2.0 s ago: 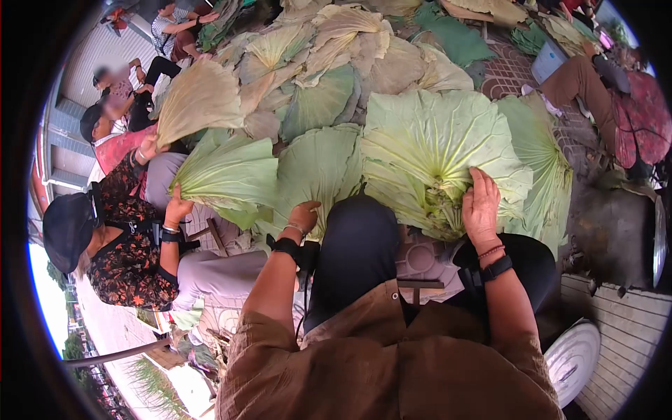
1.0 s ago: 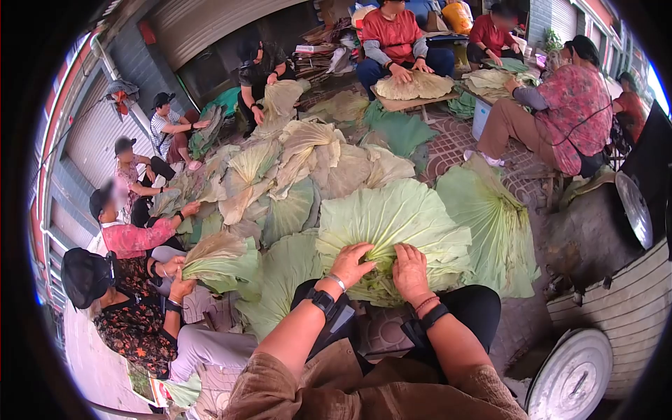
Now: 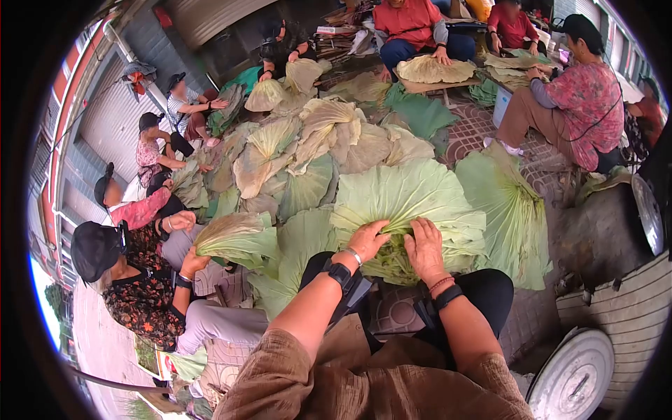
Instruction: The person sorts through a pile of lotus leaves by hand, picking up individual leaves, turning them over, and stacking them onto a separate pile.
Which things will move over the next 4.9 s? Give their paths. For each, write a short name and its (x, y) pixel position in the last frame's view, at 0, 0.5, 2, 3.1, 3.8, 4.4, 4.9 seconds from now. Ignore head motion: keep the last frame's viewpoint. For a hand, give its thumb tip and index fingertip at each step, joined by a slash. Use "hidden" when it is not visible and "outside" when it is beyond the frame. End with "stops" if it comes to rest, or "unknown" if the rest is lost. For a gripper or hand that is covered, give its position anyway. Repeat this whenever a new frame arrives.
green lotus leaf: (405, 199) (402, 201) (301, 155) (300, 250) (303, 251) (301, 245) (301, 245)
left hand: (388, 235)/(387, 220) (384, 233)/(385, 222) (249, 184)/(248, 183) (298, 287)/(294, 286) (307, 292)/(303, 292) (303, 252)/(298, 246) (381, 254)/(378, 239)
right hand: (408, 237)/(414, 222) (400, 245)/(407, 223) (399, 257)/(404, 232) (402, 255)/(402, 230) (400, 255)/(402, 230) (402, 253)/(403, 228) (401, 257)/(410, 226)

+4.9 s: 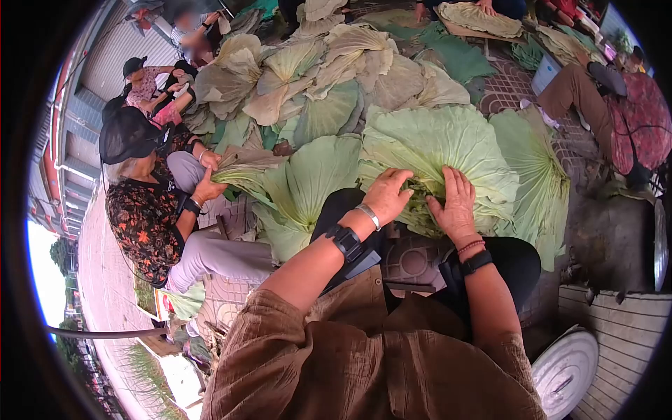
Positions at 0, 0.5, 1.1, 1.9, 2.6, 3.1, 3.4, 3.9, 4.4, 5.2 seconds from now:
green lotus leaf: (441, 147) (435, 145) (445, 137) (367, 98) (313, 169) (309, 172) (304, 168) (322, 157) stops
green lotus leaf: hidden hidden hidden (434, 148) (434, 148) (434, 148) (434, 148) (434, 148) (435, 142) (297, 110)
left hand: (410, 192)/(409, 175) (436, 188)/(437, 170) (424, 151)/(420, 150) (310, 97)/(313, 102) (311, 200)/(311, 195) (311, 213)/(312, 208) (307, 202)/(306, 194) (378, 154)/(381, 140) (418, 171)/(422, 158) (255, 109)/(262, 108)
right hand: (431, 199)/(446, 167) (444, 199)/(454, 163) (441, 208)/(440, 178) (442, 201)/(434, 168) (437, 191)/(426, 160) (438, 193)/(427, 159) (439, 192)/(429, 159) (440, 191)/(439, 157) stops

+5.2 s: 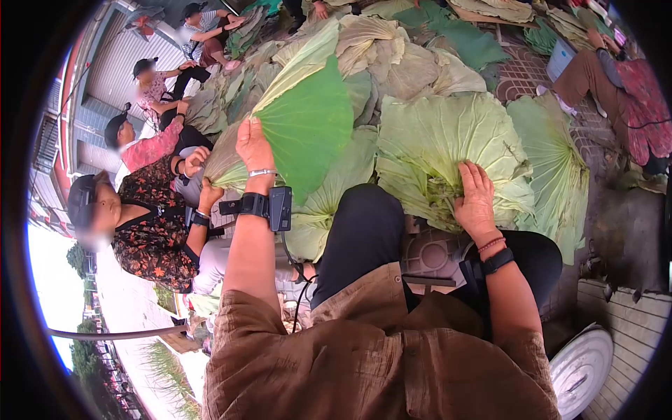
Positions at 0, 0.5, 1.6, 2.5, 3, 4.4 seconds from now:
green lotus leaf: (304, 110) (329, 172) (346, 162) (346, 162) (346, 162) hidden
green lotus leaf: (452, 139) (452, 139) (459, 134) (455, 93) (335, 97) (362, 159)
left hand: (257, 117)/(265, 115) (328, 212)/(326, 204) (448, 190)/(454, 166) (396, 103)/(401, 111) (290, 122)/(289, 125) (424, 176)/(436, 155)

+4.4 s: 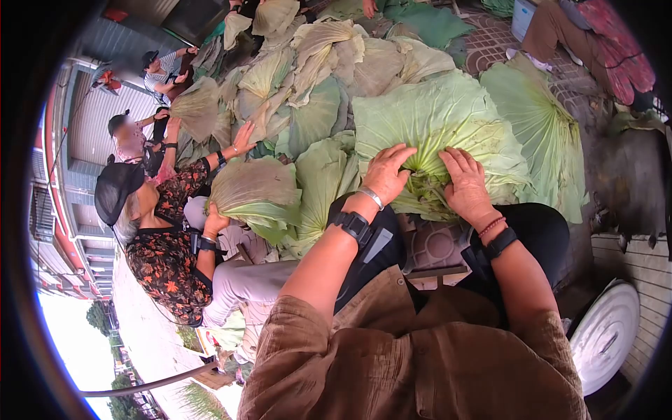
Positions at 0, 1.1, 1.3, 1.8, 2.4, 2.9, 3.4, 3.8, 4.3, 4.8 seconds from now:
green lotus leaf: (436, 121) (466, 140) (460, 127) (340, 124) (312, 183) (314, 189) (317, 169) stops
green lotus leaf: hidden hidden hidden (439, 128) (439, 128) (439, 128) (439, 128) (439, 128) (431, 112) (277, 136)
left hand: (406, 173)/(413, 149) (410, 148)/(407, 139) (391, 120)/(389, 117) (300, 173)/(295, 160) (314, 230)/(310, 217) (331, 216)/(326, 206) (354, 164)/(355, 150) (404, 161)/(406, 145) (371, 121)/(370, 123) (246, 129)/(244, 127)
right hand: (452, 185)/(444, 153) (449, 190)/(440, 169) (440, 186)/(439, 160) (437, 184)/(436, 159) (436, 184)/(432, 158) (434, 182)/(431, 157) (432, 178)/(431, 153) stops

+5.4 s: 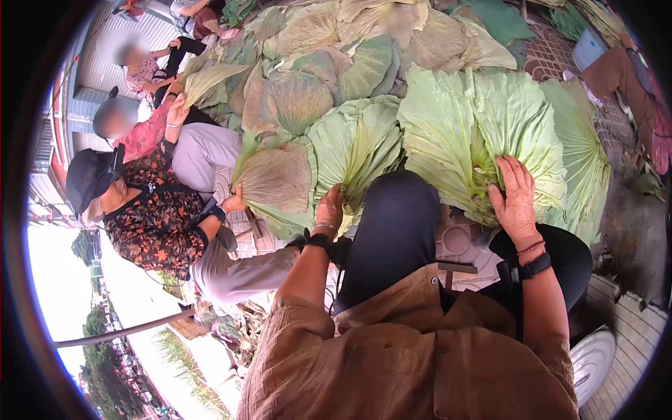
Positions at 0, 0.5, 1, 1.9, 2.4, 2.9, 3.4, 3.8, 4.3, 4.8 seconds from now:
green lotus leaf: (352, 142) (353, 148) (353, 163) (380, 160) (380, 160) (380, 160) (380, 160) (380, 160) (380, 160) hidden
green lotus leaf: (481, 124) (481, 124) (481, 124) (481, 124) (481, 124) (500, 118) (506, 118) (399, 82) (333, 120) (348, 156)
left hand: (341, 195)/(338, 185) (366, 205)/(361, 187) (384, 220)/(385, 211) (395, 145)/(396, 125) (455, 170)/(469, 150) (484, 149)/(490, 138) (491, 175)/(504, 159) (341, 64)/(340, 68) (337, 171)/(334, 160) (369, 212)/(367, 201)
right hand: (495, 189)/(501, 158) (494, 187)/(498, 157) (493, 185)/(496, 154) (493, 188)/(503, 158) (500, 188)/(512, 161) (514, 182)/(525, 162) (508, 189)/(522, 167) (521, 179)/(533, 159) (509, 181)/(516, 160) (503, 177)/(509, 156)

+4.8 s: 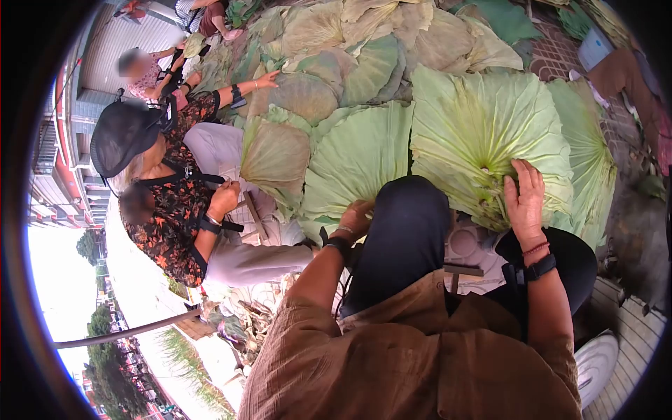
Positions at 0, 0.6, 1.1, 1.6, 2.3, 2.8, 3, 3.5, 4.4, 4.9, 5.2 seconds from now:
green lotus leaf: (357, 160) (384, 153) (384, 153) (384, 153) (384, 153) (384, 153) (384, 153) (384, 153) hidden hidden hidden
green lotus leaf: (488, 124) (488, 124) (488, 124) (498, 109) (336, 71) (352, 143) (322, 137) (340, 149) (360, 153) (389, 144) (389, 144)
left hand: (377, 216)/(376, 205) (458, 164)/(466, 142) (482, 181)/(494, 155) (477, 132)/(474, 124) (311, 127)/(308, 113) (344, 181)/(342, 174) (289, 158)/(289, 153) (331, 183)/(324, 168) (372, 207)/(373, 201) (389, 140)/(387, 129) (485, 171)/(494, 147)
right hand: (509, 181)/(515, 160) (506, 185)/(515, 162) (511, 188)/(519, 168) (512, 194)/(519, 172) (504, 193)/(511, 167) (502, 189)/(506, 162) (500, 187)/(504, 159) (497, 182)/(502, 155) (496, 179)/(500, 153) (497, 176)/(502, 152) (498, 173)/(505, 149)

